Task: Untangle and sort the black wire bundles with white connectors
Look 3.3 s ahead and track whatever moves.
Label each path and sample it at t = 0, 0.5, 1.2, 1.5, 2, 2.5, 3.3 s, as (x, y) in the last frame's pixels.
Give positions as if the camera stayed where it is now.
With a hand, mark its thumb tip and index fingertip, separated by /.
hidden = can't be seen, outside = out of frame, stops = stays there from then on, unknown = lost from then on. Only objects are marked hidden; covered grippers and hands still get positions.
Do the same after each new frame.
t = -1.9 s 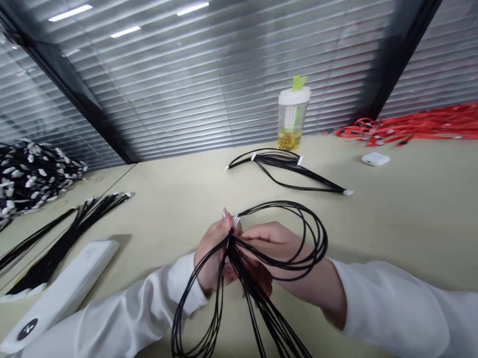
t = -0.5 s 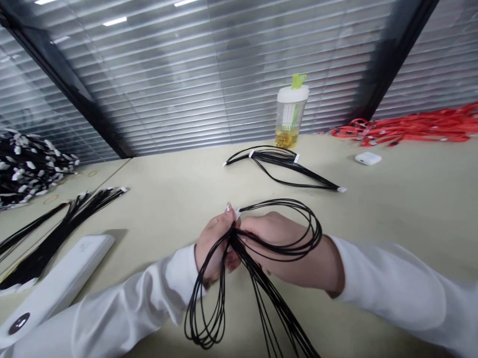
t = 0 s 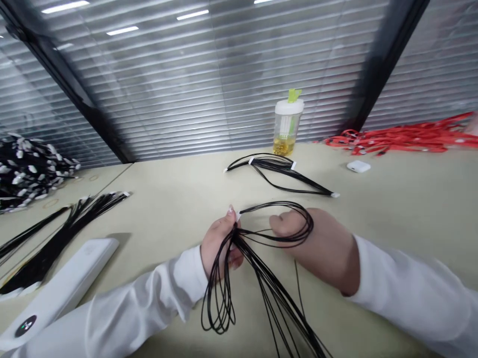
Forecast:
looped black wire bundle with white connectors: (238, 235) (233, 230) (236, 235) (237, 243) (243, 252) (246, 254) (235, 239)
left hand: (237, 209)/(237, 234) (223, 203)/(231, 226) (229, 208)/(235, 229) (230, 211)/(238, 235) (242, 216)/(245, 240) (242, 221)/(246, 246) (230, 210)/(236, 234)
right hand: (282, 228)/(278, 236) (324, 219)/(339, 228) unknown

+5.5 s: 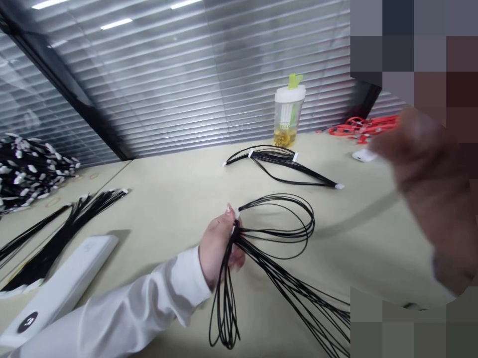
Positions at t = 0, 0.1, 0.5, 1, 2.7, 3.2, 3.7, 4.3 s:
looped black wire bundle with white connectors: (240, 239) (241, 239) (244, 248) (245, 252) (231, 229) (233, 230) (236, 234) (256, 225)
left hand: (231, 206)/(240, 231) (234, 208)/(241, 234) (238, 214)/(245, 241) (240, 218)/(244, 244) (221, 202)/(231, 225) (228, 199)/(232, 232) unknown

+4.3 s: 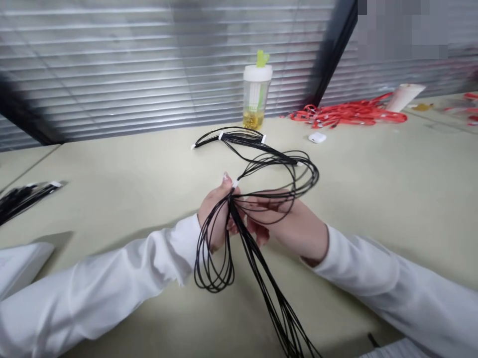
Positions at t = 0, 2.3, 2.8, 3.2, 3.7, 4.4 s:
looped black wire bundle with white connectors: (233, 203) (248, 213) (249, 225) (254, 231) (261, 236) (252, 220)
left hand: (234, 174)/(245, 210) (238, 180)/(245, 205) (251, 190)/(248, 221) (255, 192)/(250, 222) (261, 197)/(250, 223) (242, 185)/(247, 215)
right hand: (241, 204)/(245, 222) (306, 204)/(293, 195) (277, 199)/(283, 211) (277, 203)/(280, 214) (270, 208)/(270, 223) (278, 238)/(297, 255)

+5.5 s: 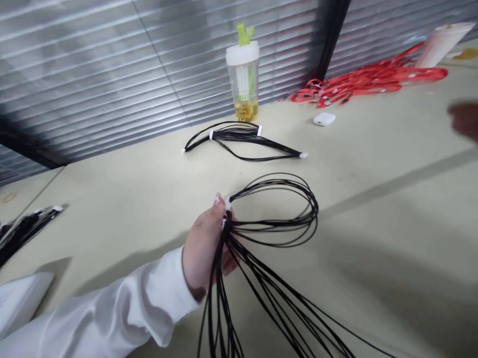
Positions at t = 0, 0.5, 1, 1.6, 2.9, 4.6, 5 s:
looped black wire bundle with white connectors: (232, 236) (244, 263) (246, 267) (247, 269) (234, 244) (224, 230) (233, 248)
left hand: (221, 197)/(229, 225) (239, 217)/(237, 244) (237, 219)/(241, 248) (241, 220)/(245, 253) (231, 199)/(235, 231) (217, 199)/(223, 221) (230, 200)/(234, 231)

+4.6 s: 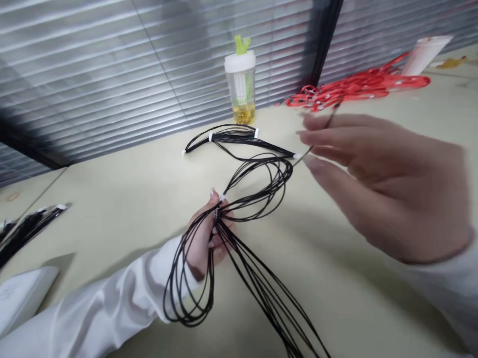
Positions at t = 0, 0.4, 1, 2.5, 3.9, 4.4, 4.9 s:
looped black wire bundle with white connectors: (222, 221) (230, 235) (232, 242) (236, 239) (242, 244) (233, 228) (227, 222)
left hand: (216, 196)/(221, 215) (227, 195)/(231, 224) (231, 198)/(229, 226) (231, 196)/(234, 226) (236, 201)/(239, 236) (222, 193)/(227, 224) (222, 193)/(228, 218)
right hand: (331, 154)/(315, 138) (288, 220)/(273, 227) (271, 214)/(282, 228) (281, 199)/(273, 201) (255, 246)/(258, 264) (327, 198)/(338, 206) unknown

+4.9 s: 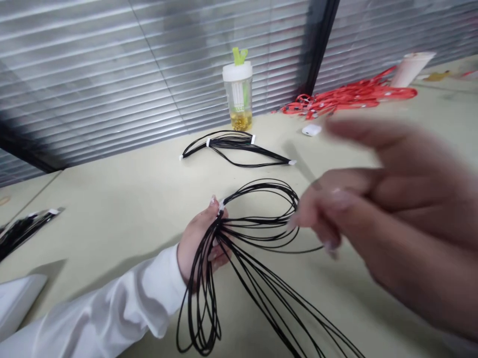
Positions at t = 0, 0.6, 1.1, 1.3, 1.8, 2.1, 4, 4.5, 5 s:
looped black wire bundle with white connectors: (223, 228) (235, 252) (236, 255) (239, 257) (240, 255) (221, 230) (223, 232) (221, 226) (225, 235)
left hand: (218, 198)/(224, 224) (226, 210)/(234, 241) (231, 213)/(232, 242) (232, 215)/(233, 244) (238, 210)/(237, 240) (222, 196)/(226, 225) (227, 200)/(223, 230) (221, 201)/(218, 226) (216, 200)/(224, 230)

